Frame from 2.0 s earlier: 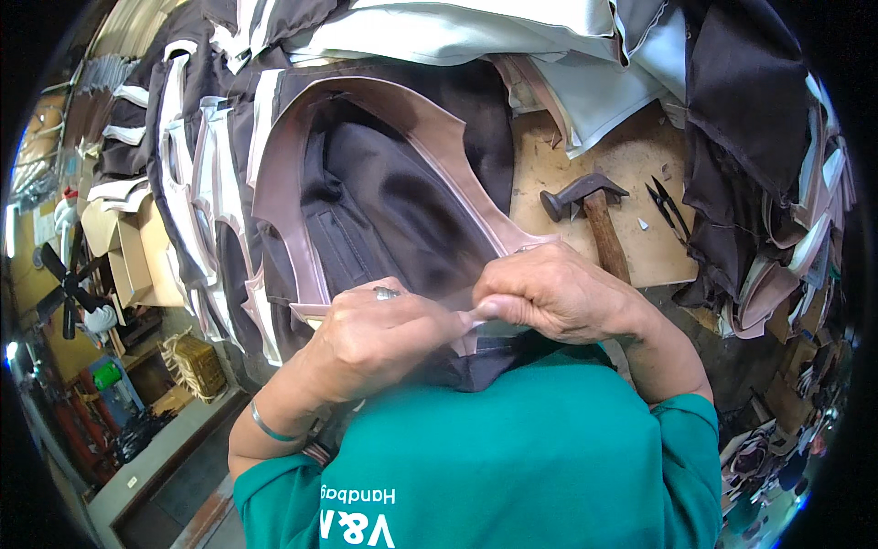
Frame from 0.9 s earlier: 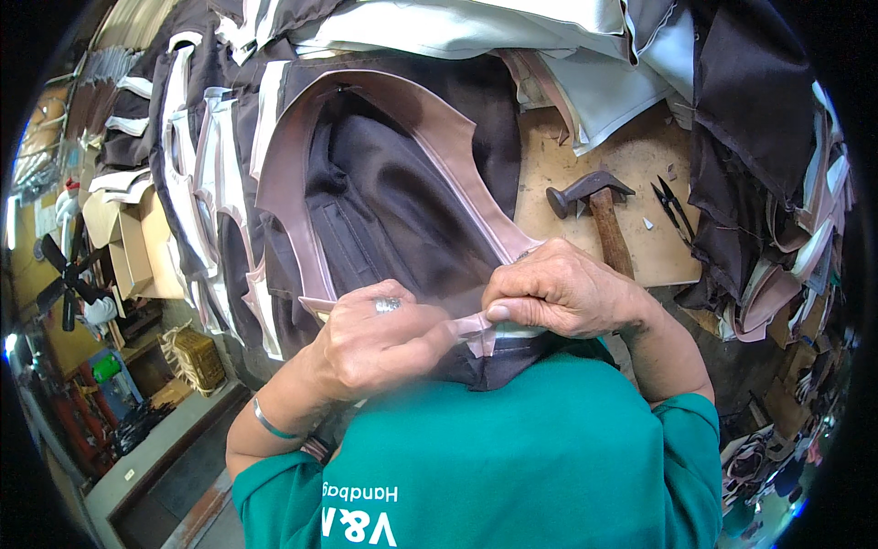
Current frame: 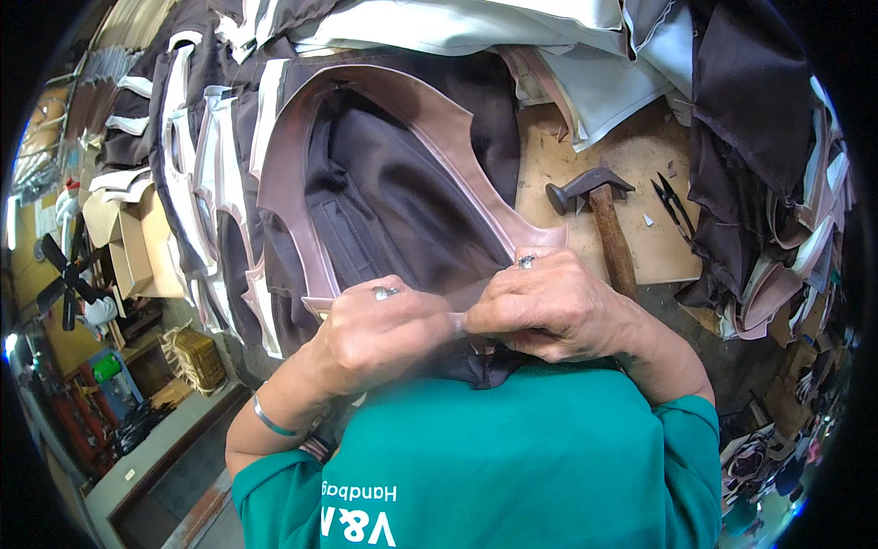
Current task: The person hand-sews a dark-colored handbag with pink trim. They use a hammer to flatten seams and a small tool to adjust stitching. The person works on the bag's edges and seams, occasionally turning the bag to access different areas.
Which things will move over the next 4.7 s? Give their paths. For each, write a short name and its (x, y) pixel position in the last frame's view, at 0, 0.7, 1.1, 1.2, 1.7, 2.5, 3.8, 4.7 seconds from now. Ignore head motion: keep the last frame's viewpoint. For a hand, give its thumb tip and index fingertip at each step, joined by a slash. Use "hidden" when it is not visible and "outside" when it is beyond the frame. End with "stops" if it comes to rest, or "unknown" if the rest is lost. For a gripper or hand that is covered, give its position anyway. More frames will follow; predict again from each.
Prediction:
dark handbag lining with pink trim: (401, 213) (399, 212) (400, 213) (401, 213) (401, 215) (361, 208) (383, 152) (386, 158)
hammer with wooden handle: (605, 215) (605, 215) (605, 215) (605, 215) (605, 215) (605, 215) (583, 168) (585, 206)
left hand: (442, 332)/(449, 319) (457, 319)/(462, 314) (465, 328)/(469, 331) (470, 333)/(469, 332) (458, 341)/(460, 333) (194, 156)/(199, 123) (518, 204)/(498, 184) (511, 204)/(500, 190)
right hand: (495, 338)/(479, 327) (493, 334)/(495, 332) (508, 334)/(509, 319) (509, 331)/(511, 320) (493, 342)/(507, 329) (492, 330)/(469, 309) (596, 199)/(590, 160) (603, 241)/(585, 193)

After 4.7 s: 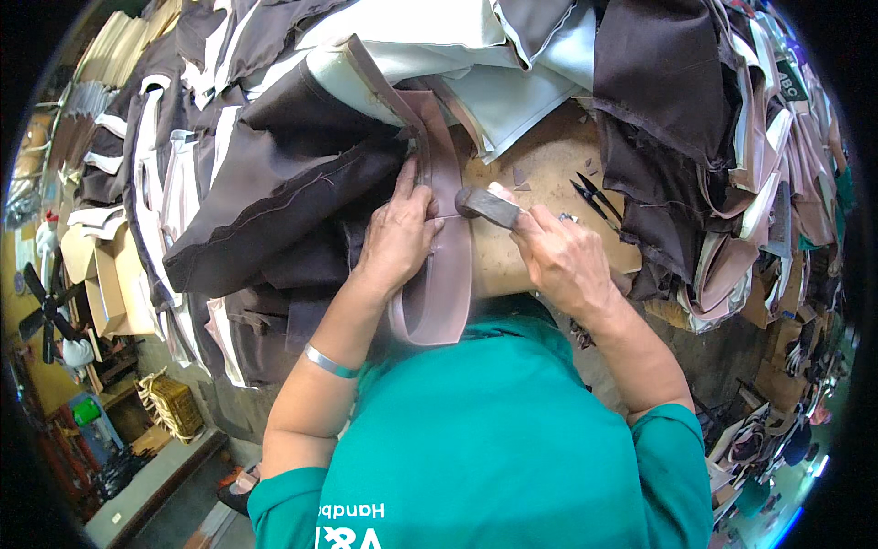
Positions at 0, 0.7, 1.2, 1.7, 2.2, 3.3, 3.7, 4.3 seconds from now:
dark handbag lining with pink trim: (322, 189) (320, 187) (321, 183) (319, 185) (319, 184) (303, 198) (307, 195) (351, 194)
hammer with wooden handle: (501, 213) (509, 209) (490, 189) (474, 210) (534, 190) stops
left hand: (438, 223)/(427, 211) (435, 224)/(420, 211) (422, 242)/(410, 222) (427, 240)/(406, 228) (408, 325)/(409, 313) (318, 265)/(309, 266) (332, 245)/(341, 211) (199, 133)/(195, 118)
right hand: (528, 245)/(500, 201) (530, 239)/(510, 190) (511, 213)/(488, 167) (493, 232)/(480, 179) (497, 236)/(489, 205) (329, 239)/(307, 218) (351, 366)/(344, 347) (524, 271)/(504, 265)

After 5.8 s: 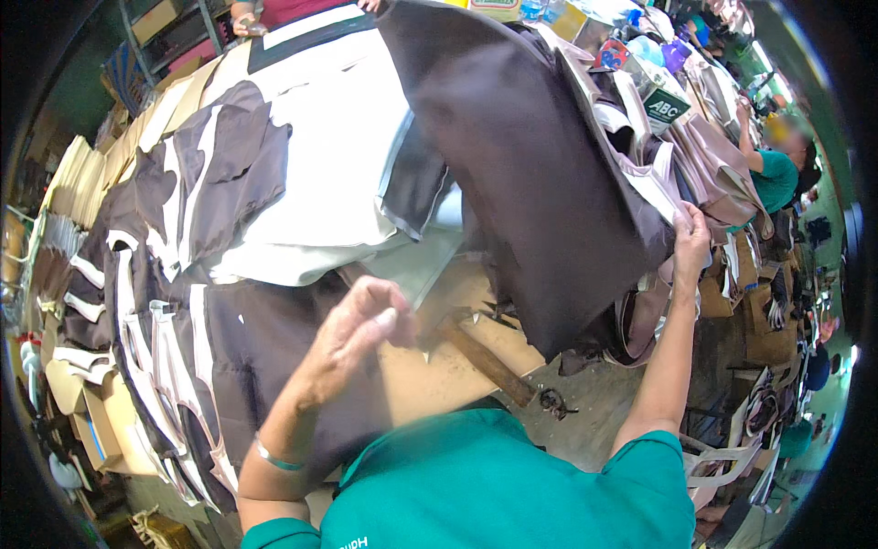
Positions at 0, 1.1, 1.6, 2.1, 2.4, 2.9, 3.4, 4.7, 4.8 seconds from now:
dark handbag lining with pink trim: (549, 178) (493, 190) stops
left hand: (394, 311)/(402, 309) (296, 423)/(348, 447) (293, 387)/(337, 431) (246, 396)/(296, 448) (226, 407)/(287, 464) (259, 417)/(302, 446) (262, 396)/(315, 433) (298, 421)/(335, 454) (274, 417)/(298, 438)
right hand: (685, 213)/(691, 203) (337, 436)/(297, 416) (304, 418)/(288, 392) (275, 358)/(275, 365) (254, 415)/(239, 408) (284, 428)/(264, 420) (272, 411)/(254, 401) (291, 390)/(276, 396) (304, 372)/(293, 375)

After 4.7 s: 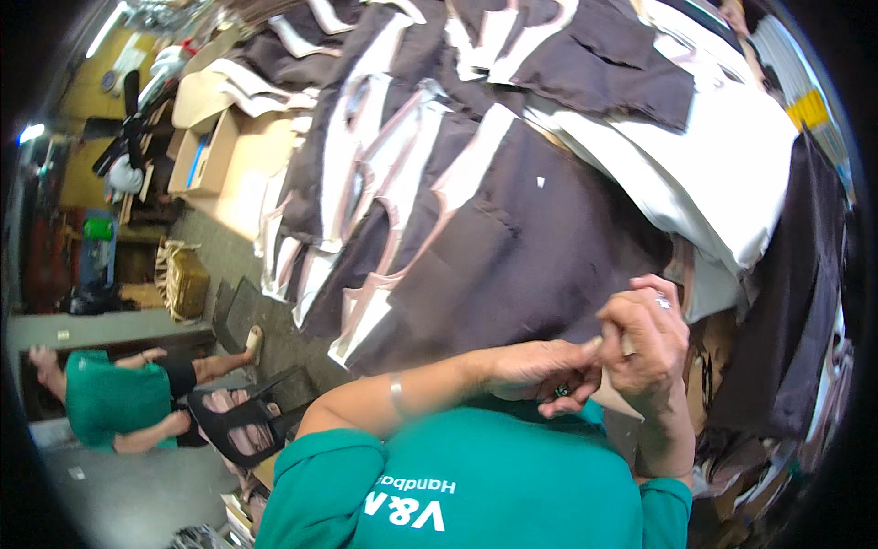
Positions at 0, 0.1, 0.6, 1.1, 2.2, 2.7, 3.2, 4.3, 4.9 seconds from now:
dark handbag lining with pink trim: (274, 244) (274, 244) (274, 244) (269, 197) (152, 194) (129, 236) (234, 289) (604, 257) (553, 255)
stack of dark linings with white and pink edges: (501, 247) (501, 247) (501, 247) (501, 247) (462, 240) (456, 230) (410, 156) (395, 220) (395, 220)
left hand: (594, 350)/(580, 399) (569, 326)/(556, 357) (257, 199)/(265, 211) (295, 188)/(292, 179) (70, 223)/(83, 200) (196, 208)/(203, 184) (281, 206)/(277, 191) (618, 316)/(628, 292) (582, 376)/(604, 349)
right hand: (616, 318)/(612, 316) (634, 310)/(634, 308) (613, 315)/(611, 302) (580, 312)/(587, 283) (458, 261)/(457, 216) (445, 298)/(457, 240) (366, 206)/(357, 181) (628, 285)/(597, 277) (636, 306)/(620, 273)

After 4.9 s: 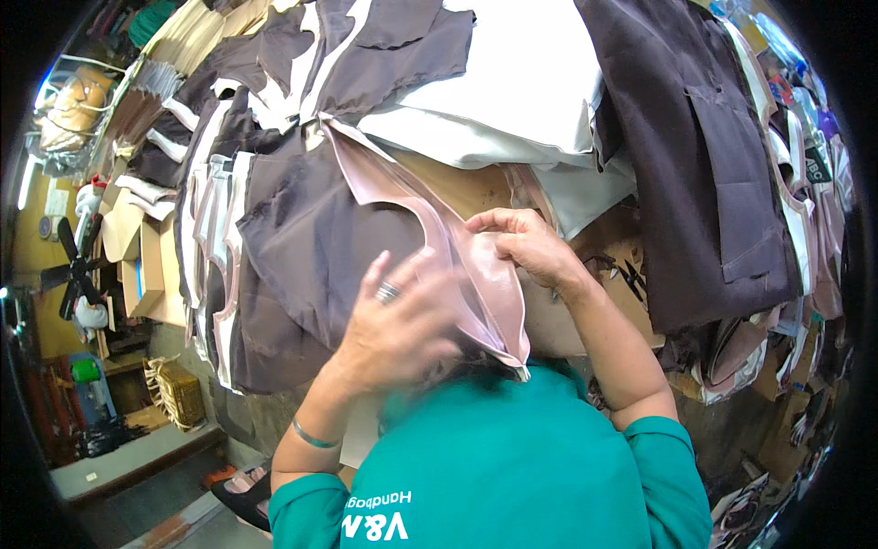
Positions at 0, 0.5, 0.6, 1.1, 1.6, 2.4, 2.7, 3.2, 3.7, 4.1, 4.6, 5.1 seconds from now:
black thread snips: (632, 280) (632, 280) (629, 273) (568, 312) (531, 308) (530, 305) (529, 301) (533, 311) (536, 297) (554, 295) stops
dark handbag lining with pink trim: (370, 247) (342, 236) (340, 236) (376, 237) (376, 235) (376, 237) (377, 238) (378, 240) (380, 238) (369, 243) (357, 247) (344, 254)
left hand: (446, 343)/(450, 309) (424, 346)/(421, 320) (445, 332)/(445, 308) (507, 315)/(496, 300) (506, 314)/(507, 297) (512, 310)/(512, 302) (511, 312)/(513, 301) (508, 318)/(511, 304) (453, 333)/(449, 311) (442, 330)/(435, 313) (406, 398)/(407, 384) (413, 361)/(394, 319)
right hand: (497, 253)/(468, 230) (618, 275)/(623, 256) (634, 289)/(642, 269) (581, 312)/(560, 303) (539, 307)/(520, 322) (535, 306)/(516, 315) (533, 306)/(520, 321) (539, 315)/(524, 328) (539, 313)/(546, 293) (468, 322)/(462, 298) (463, 270)/(458, 262) (428, 313)/(416, 302)

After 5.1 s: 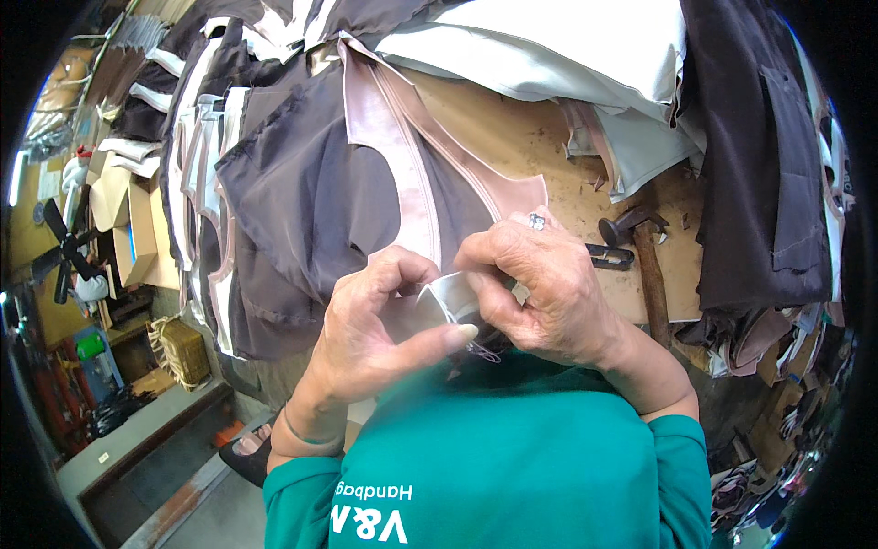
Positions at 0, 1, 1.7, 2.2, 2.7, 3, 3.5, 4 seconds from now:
left hand: (462, 340)/(436, 285) (459, 332)/(442, 312) (435, 318)/(434, 290) (440, 328)/(449, 298) (448, 321)/(436, 290) (440, 316)/(428, 288) (441, 311)/(439, 300) (445, 298)/(442, 300)
right hand: (482, 278)/(470, 265) (476, 323)/(479, 298) (495, 333)/(484, 294) (483, 325)/(485, 305) (471, 316)/(471, 312) (463, 310)/(465, 308) (455, 280)/(457, 264) (456, 278)/(465, 267)

